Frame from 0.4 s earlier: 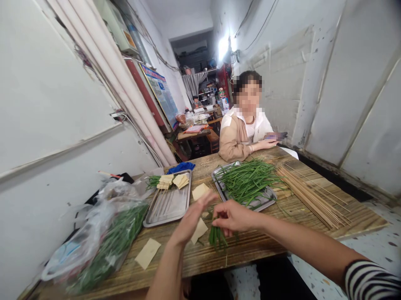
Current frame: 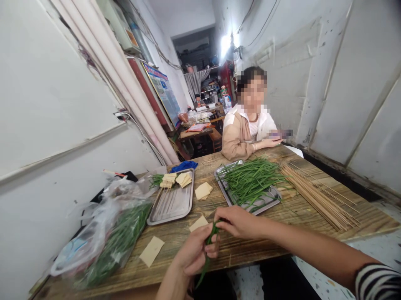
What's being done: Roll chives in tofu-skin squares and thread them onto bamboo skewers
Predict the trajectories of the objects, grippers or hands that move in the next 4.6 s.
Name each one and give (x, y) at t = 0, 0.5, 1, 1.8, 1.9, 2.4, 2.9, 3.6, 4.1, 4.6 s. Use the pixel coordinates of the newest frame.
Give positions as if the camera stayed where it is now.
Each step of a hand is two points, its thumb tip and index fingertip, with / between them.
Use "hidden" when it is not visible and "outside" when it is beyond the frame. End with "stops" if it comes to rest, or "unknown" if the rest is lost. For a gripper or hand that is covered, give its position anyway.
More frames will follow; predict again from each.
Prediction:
small bunch of green chives: (209, 242) (212, 246) (198, 240) (186, 242) (192, 226) (196, 226) (200, 232) (201, 234) (197, 232) (196, 232)
left hand: (216, 223)/(217, 232) (216, 247)/(213, 260) (200, 239)/(200, 249) (196, 223)/(196, 234) (196, 224)/(198, 228) (195, 229)/(199, 222) (198, 234)/(203, 230) (204, 240)/(202, 232) (199, 236)/(203, 232) (200, 235)/(204, 236)
right hand: (218, 228)/(217, 229) (219, 254)/(205, 239) (203, 240)/(205, 239) (200, 226)/(201, 226) (200, 224)/(201, 225) (200, 227)/(198, 228) (204, 228)/(206, 231) (203, 231)/(206, 229) (203, 235)/(210, 234) (204, 237)/(210, 235)

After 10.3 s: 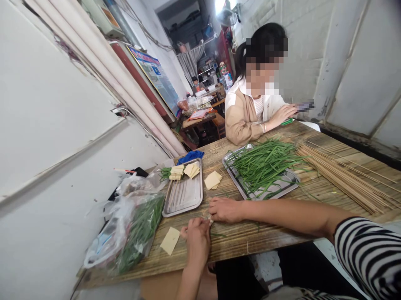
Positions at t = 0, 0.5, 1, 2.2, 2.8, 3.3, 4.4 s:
thin bamboo skewer: hidden hidden hidden (339, 161) (241, 232) (236, 229) (236, 230)
left hand: (207, 221)/(210, 224) (207, 219)/(211, 220) (208, 219)/(210, 215) stops
right hand: (214, 222)/(217, 220) (214, 218)/(215, 216) (213, 215)/(216, 215) (343, 163)/(347, 168) (261, 250)/(250, 241) (252, 241)/(240, 232) (252, 242)/(241, 232)

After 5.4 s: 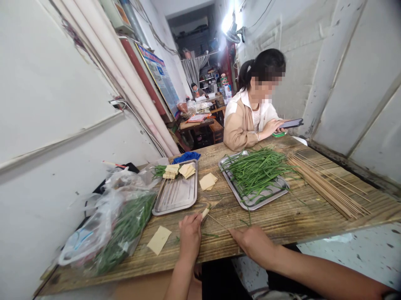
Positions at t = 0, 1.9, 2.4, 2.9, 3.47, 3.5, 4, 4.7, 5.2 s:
small bunch of green chives: (203, 214) (212, 208) (215, 206) stops
pale tofu-skin square: (205, 212) (213, 205) (219, 198) stops
thin bamboo skewer: (226, 228) (225, 216) (243, 220) stops
pale tofu-skin square: hidden hidden (208, 179) (205, 182) (204, 192) (205, 205) (219, 230) stops
left hand: (199, 220)/(204, 215) (209, 211)/(212, 207) (208, 207)/(206, 196) (196, 221)/(197, 212) (196, 229)/(191, 217) (198, 231)/(194, 219) unknown
right hand: (240, 238)/(231, 235) (228, 220)/(224, 215) (226, 183)/(226, 185) (211, 183)/(212, 185) (209, 202)/(211, 203) (211, 213)/(214, 215) (248, 171)/(251, 174) (248, 172)/(247, 173) (245, 178)/(244, 178)

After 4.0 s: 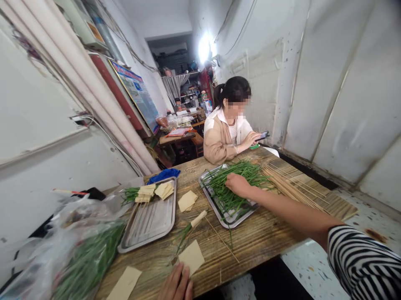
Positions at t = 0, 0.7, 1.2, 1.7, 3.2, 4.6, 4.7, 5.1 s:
small bunch of green chives: hidden hidden (223, 194) (209, 205) (224, 218) (217, 198) (223, 191) (236, 195)
right hand: (227, 185)/(230, 188) (226, 186)/(226, 187) (224, 193)/(224, 193) (237, 188)/(234, 190) (231, 214)/(231, 212) (224, 197)/(228, 202) (230, 190)/(233, 194) (237, 194)/(234, 198)

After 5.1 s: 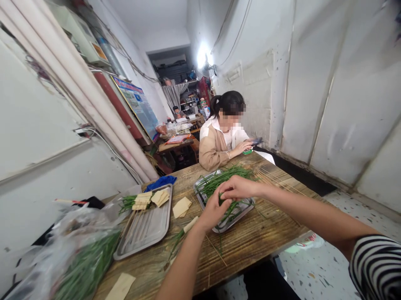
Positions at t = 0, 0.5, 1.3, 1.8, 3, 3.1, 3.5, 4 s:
pale tofu-skin square: (182, 264) (182, 264) (182, 264) (182, 264) (178, 260) stops
small bunch of green chives: (222, 200) (216, 210) (170, 277) (175, 261) (182, 266) (182, 266) (182, 266) (177, 265)
left hand: (232, 199)/(229, 184) (222, 218)/(222, 214) (181, 265)/(182, 261) (181, 257)/(185, 254) (179, 281)/(186, 266) (181, 283)/(185, 267) (179, 269)/(184, 266) (173, 271)/(182, 262)
right hand: (222, 198)/(221, 203) (220, 204)/(214, 195) (194, 262)/(191, 257) (188, 256)/(186, 253) (188, 267)/(191, 265) (187, 267)/(189, 266) (188, 261)/(192, 264) (189, 255)/(188, 259)

